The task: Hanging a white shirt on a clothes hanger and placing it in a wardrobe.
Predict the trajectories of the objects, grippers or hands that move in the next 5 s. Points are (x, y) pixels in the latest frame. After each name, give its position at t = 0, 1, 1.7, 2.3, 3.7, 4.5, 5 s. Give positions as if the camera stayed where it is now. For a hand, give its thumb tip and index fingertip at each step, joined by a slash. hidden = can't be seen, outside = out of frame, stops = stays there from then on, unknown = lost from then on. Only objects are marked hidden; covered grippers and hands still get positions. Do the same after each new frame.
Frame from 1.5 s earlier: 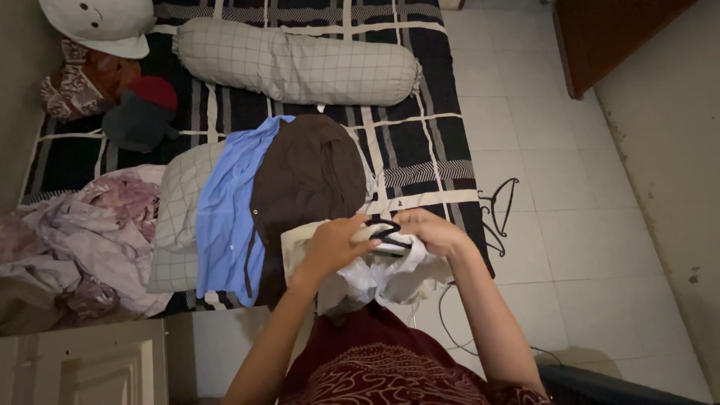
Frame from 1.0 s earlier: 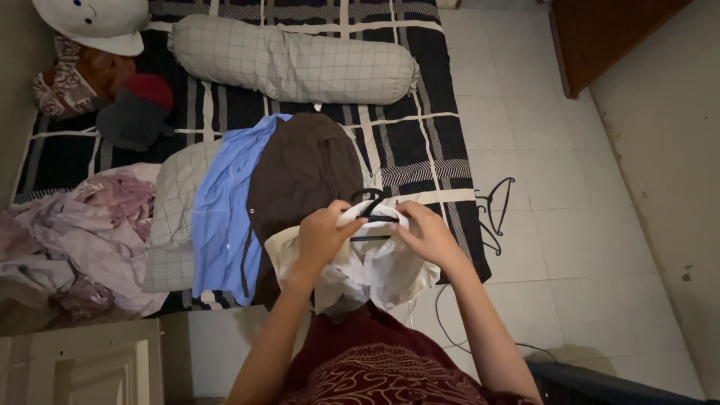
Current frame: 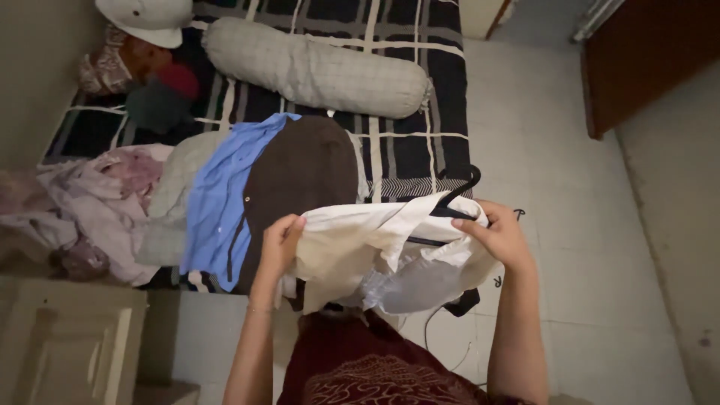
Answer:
white shirt: (391, 254) (380, 251) (380, 264) (367, 241) (383, 287) (362, 283) (359, 273)
black plastic hanger: (446, 209) (435, 205) (393, 213) (325, 189) (382, 249) (358, 242) (344, 232)
left hand: (303, 220)/(301, 230) (288, 246)/(285, 240) (352, 219)/(341, 221) (289, 204)/(278, 206) (344, 250)/(343, 248) (318, 240)/(314, 244) (316, 239)/(304, 239)
right hand: (456, 223)/(457, 218) (451, 221)/(456, 216) (436, 237)/(442, 222) (471, 243)/(462, 231) (390, 234)/(381, 239) (408, 264)/(407, 257) (427, 253)/(422, 245)

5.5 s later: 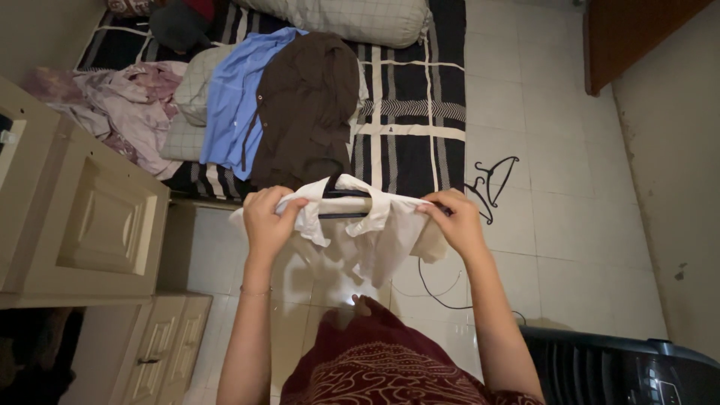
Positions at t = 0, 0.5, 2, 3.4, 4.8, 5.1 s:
white shirt: (349, 234) (352, 239) (350, 213) (283, 180) (287, 173) (287, 172)
black plastic hanger: (335, 192) (365, 199) (384, 147) (278, 91) stops
left hand: (306, 199)/(294, 202) (331, 202)/(324, 202) (269, 201)/(259, 201) (279, 148)/(273, 151) (283, 155)/(279, 149) (285, 158)/(280, 154)
right hand: (422, 208)/(425, 201) (394, 214)/(403, 177) (384, 132)/(390, 123) (290, 144)/(291, 149) (292, 145)/(291, 138) (292, 139)/(291, 134)

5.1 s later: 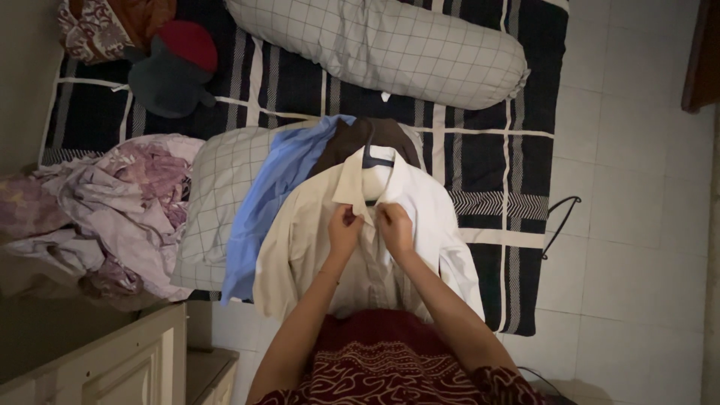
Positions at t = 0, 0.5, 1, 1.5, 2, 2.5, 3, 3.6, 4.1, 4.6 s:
white shirt: (369, 244) (371, 246) (370, 247) (369, 241) (370, 239) (370, 238) (375, 235) (375, 232) stops
left hand: (362, 215)/(355, 207) (364, 217)/(357, 209) (365, 218)/(358, 209) (360, 213)/(354, 205) (370, 212)/(369, 204) (376, 218)/(370, 211) (368, 224)/(365, 221) (366, 221)/(364, 216) (381, 220)/(378, 216) (379, 219)/(377, 215)
right hand: (380, 212)/(379, 205) (377, 211)/(379, 205) (383, 213)/(384, 207) (417, 212)/(418, 210) (385, 213)/(383, 204) (393, 219)/(389, 212) (391, 219)/(392, 219) (393, 219)/(393, 217) (387, 218)/(388, 215) (387, 217)/(386, 213)

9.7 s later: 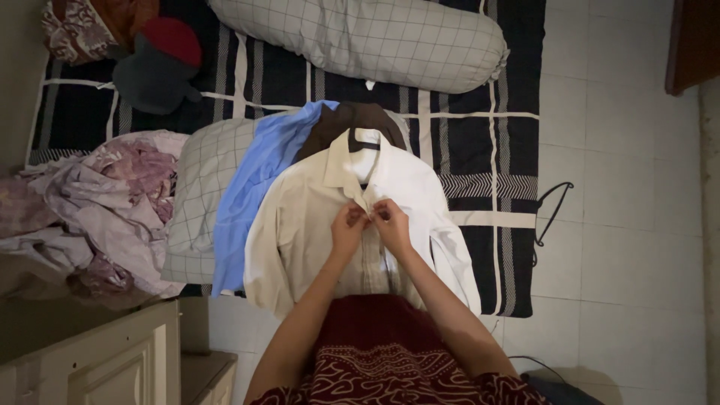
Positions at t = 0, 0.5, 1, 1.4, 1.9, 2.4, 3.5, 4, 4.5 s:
left hand: (366, 215)/(363, 210) (367, 215)/(359, 205) (366, 215)/(358, 205) (367, 215)/(356, 205) (366, 216)/(355, 204) (364, 217)/(355, 205) (362, 219)/(347, 202) stops

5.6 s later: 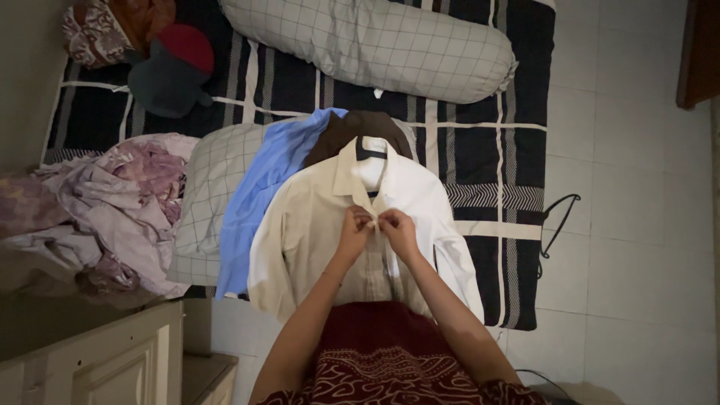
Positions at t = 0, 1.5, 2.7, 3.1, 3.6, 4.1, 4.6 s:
white shirt: (367, 235) (364, 247) (426, 366) outside (415, 390) (426, 401) (409, 397)
black plastic hanger: (364, 153) (364, 153) (439, 196) (443, 205) (399, 202) (418, 219) (400, 220)
left hand: (373, 222)/(365, 208) (322, 191)/(312, 187) (324, 343)/(327, 323) (401, 377)/(373, 365) (361, 367)/(348, 347) (392, 381)/(370, 356) (384, 372)/(344, 360)
right hand: (379, 219)/(378, 219) (411, 198)/(409, 195) (478, 328)/(488, 316) (486, 379)/(500, 362) (523, 343)/(522, 326) (455, 373)/(467, 340) (427, 368)/(434, 346)

